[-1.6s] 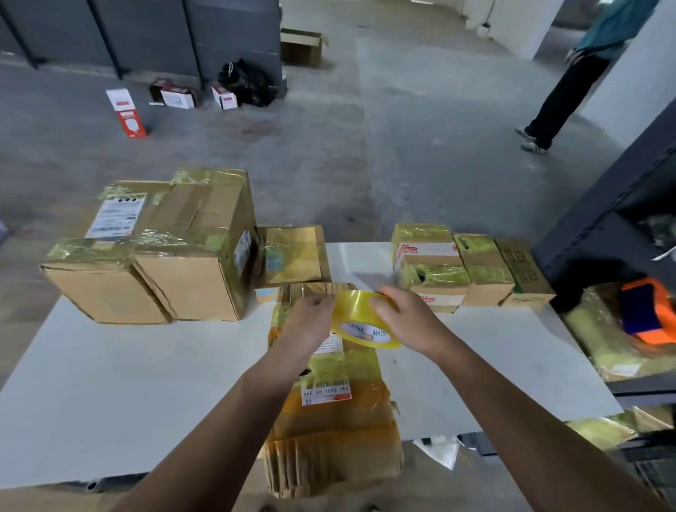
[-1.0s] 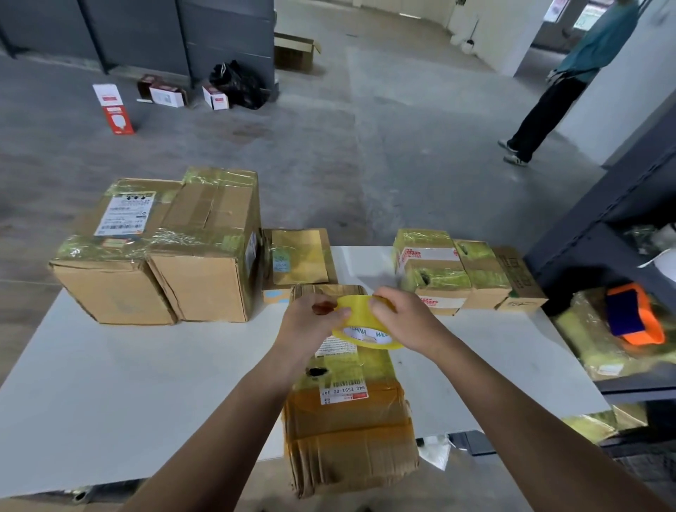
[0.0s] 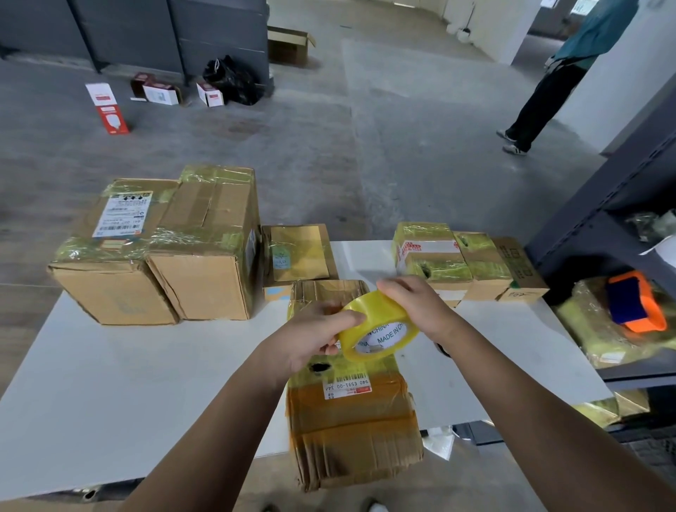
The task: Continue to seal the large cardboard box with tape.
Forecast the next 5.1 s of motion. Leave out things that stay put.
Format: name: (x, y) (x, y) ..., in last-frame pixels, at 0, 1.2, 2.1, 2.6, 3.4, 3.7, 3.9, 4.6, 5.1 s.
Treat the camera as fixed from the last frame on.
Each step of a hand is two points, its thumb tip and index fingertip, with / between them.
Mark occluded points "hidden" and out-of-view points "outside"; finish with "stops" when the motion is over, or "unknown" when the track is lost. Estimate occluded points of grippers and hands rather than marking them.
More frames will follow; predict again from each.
yellow packing tape roll: (376, 325) (364, 296) (364, 338) (370, 326) (376, 313) stops
left hand: (362, 313)/(363, 314) (342, 295)/(343, 322) (362, 327)/(358, 333) (373, 328)/(362, 326) (362, 321)/(354, 325) (357, 318)/(353, 326) (359, 313)/(359, 328) (355, 313)/(355, 324) (361, 298)/(354, 321)
right hand: (376, 281)/(383, 302) (376, 272)/(378, 288) (351, 286)/(373, 315) (366, 280)/(392, 305) (379, 271)/(401, 299) stops

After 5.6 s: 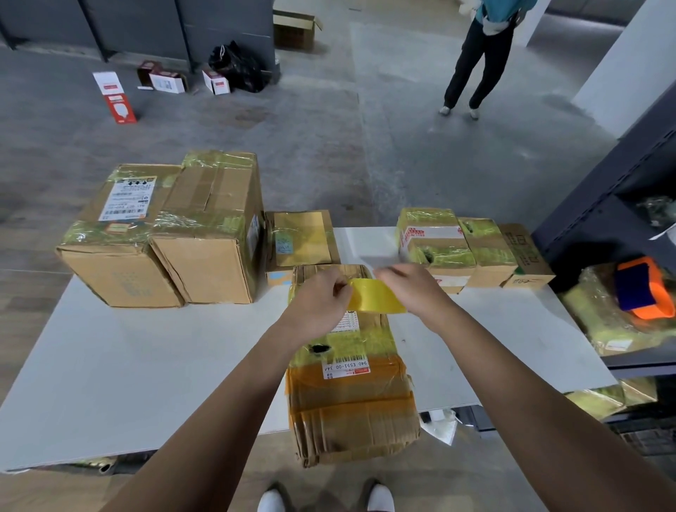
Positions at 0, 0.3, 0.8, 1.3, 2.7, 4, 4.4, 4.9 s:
yellow packing tape roll: (375, 296) (378, 311) (376, 307) (366, 295) (344, 335) (338, 340) stops
left hand: (348, 283)/(345, 295) (349, 284)/(346, 291) (346, 289)/(324, 300) (329, 294)/(332, 313) (302, 347)/(297, 355) (279, 353)/(273, 365) (283, 356)/(276, 368) (287, 363)/(298, 371)
right hand: (374, 268)/(384, 291) (380, 300)/(376, 304) (382, 306)/(381, 288) (385, 295)/(379, 271) (343, 340)/(342, 307) (308, 309)/(346, 318) (301, 308)/(338, 320) (306, 310)/(341, 322)

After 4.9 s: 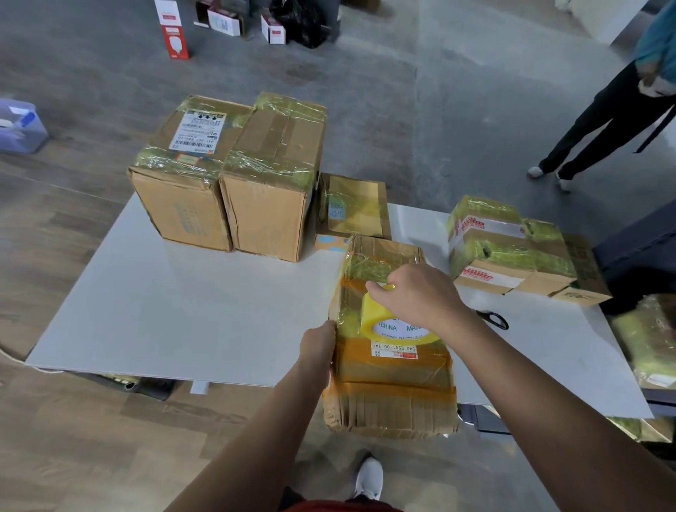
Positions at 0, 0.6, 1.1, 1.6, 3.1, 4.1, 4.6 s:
yellow packing tape roll: (398, 318) (398, 313) (441, 318) (461, 316) (473, 342) (454, 269) (464, 289)
worn cardboard box with orange tape bands: (389, 337) (391, 337) (396, 334) (400, 335) (390, 330) (392, 313) (386, 306)
left hand: (331, 326)/(340, 337) (339, 306)/(335, 310) (369, 332)/(362, 300) (396, 348)/(366, 304) (454, 354)/(429, 308) (421, 298)/(394, 256) (380, 296)/(397, 261)
right hand: (370, 278)/(407, 297) (389, 281)/(422, 299) (410, 284)/(455, 294) (434, 288)/(476, 300) (437, 317)/(468, 330) (439, 234)/(427, 238) (440, 247)/(482, 263)

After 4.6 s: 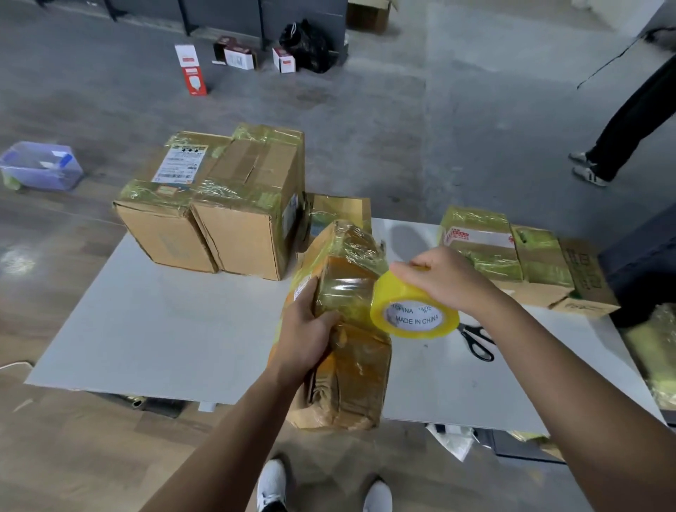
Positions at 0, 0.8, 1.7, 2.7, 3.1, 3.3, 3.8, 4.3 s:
yellow packing tape roll: (414, 305) (430, 305) (418, 336) (358, 300) (319, 302) (324, 310) (358, 312) (409, 321)
worn cardboard box with orange tape bands: (337, 324) (339, 321) (338, 321) (342, 329) (326, 330) (329, 335) (328, 336) (333, 334)
left hand: (333, 314)/(343, 279) (355, 316)/(334, 267) (392, 341)/(355, 284) (310, 324)/(299, 286) (292, 332)/(286, 291) (290, 339)/(286, 301) (323, 336)/(314, 288) (330, 338)/(315, 293)
right hand: (389, 264)/(431, 279) (394, 271)/(439, 281) (379, 303)/(419, 321) (348, 266)/(354, 279) (314, 272)/(338, 299) (312, 277)/(351, 296) (355, 284)/(355, 296) (388, 290)/(426, 303)

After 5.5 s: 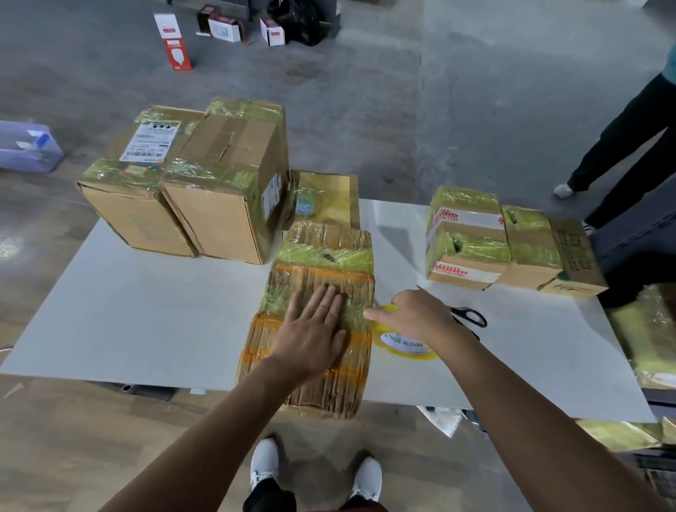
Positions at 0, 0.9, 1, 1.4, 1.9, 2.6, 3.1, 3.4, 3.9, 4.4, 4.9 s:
yellow packing tape roll: (405, 334) (406, 333) (406, 334) (394, 288) (378, 284) (366, 269) (380, 279) (377, 279) (408, 306) (397, 315) (391, 306)
worn cardboard box with orange tape bands: (314, 317) (313, 314) (311, 314) (321, 316) (304, 312) (319, 313) (323, 312) (322, 315) (312, 314) (313, 314) (301, 313)
left hand: (349, 326)/(339, 286) (376, 345)/(355, 296) (360, 344)/(349, 295) (340, 316)/(353, 264) (313, 300)/(314, 257) (322, 300)/(300, 243) (337, 305)/(309, 253) (357, 318)/(319, 254) (343, 316)/(321, 259) (335, 309)/(332, 272) (353, 311)/(313, 262)
right hand: (364, 309)/(406, 317) (365, 307)/(404, 319) (370, 308)/(409, 318) (373, 251)/(408, 271) (353, 248)/(388, 269) (359, 234)/(357, 246) (351, 239)/(393, 262) (350, 238)/(396, 257) (362, 278)/(410, 283) (351, 287)/(395, 296) (368, 271)/(400, 287)

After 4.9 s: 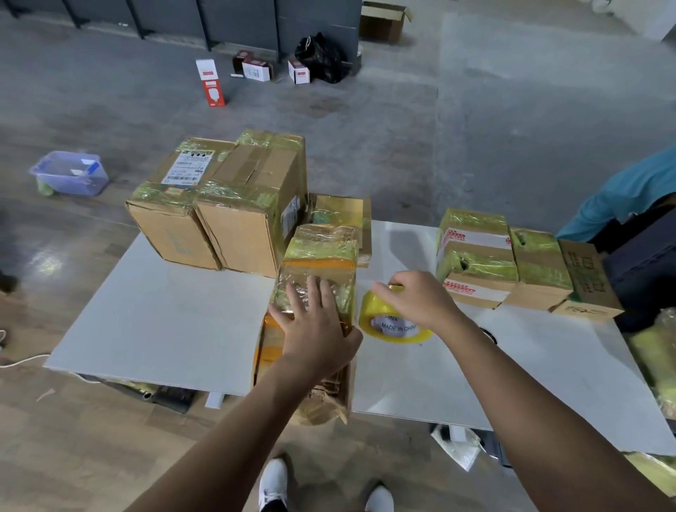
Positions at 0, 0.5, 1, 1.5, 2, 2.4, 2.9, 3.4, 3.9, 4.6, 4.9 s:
yellow packing tape roll: (395, 316) (356, 297) (330, 296) (328, 302) (345, 305) (362, 308) (385, 311) (421, 326) (416, 343) (402, 355) (407, 355)
worn cardboard box with orange tape bands: (311, 320) (334, 327) (322, 326) (314, 324) (319, 324) (323, 324) (325, 321) (326, 321) (328, 322) (331, 320) (327, 315)
left hand: (359, 320)/(323, 273) (307, 323)/(289, 292) (296, 322)/(285, 278) (276, 324)/(277, 284) (307, 331)/(294, 290) (310, 325)/(299, 291) (320, 321)/(299, 287) (350, 330)/(333, 288) (355, 327)/(335, 288) (384, 350)/(396, 317) (386, 350)/(401, 312)
right hand: (374, 282)/(404, 299) (331, 264)/(356, 277) (310, 268)/(317, 270) (314, 272)/(346, 287) (334, 273)/(344, 286) (342, 280)/(378, 293) (366, 282)/(404, 298) (391, 298)/(427, 305) (379, 319)/(419, 326) (402, 310)/(405, 333) (402, 319)/(410, 339)

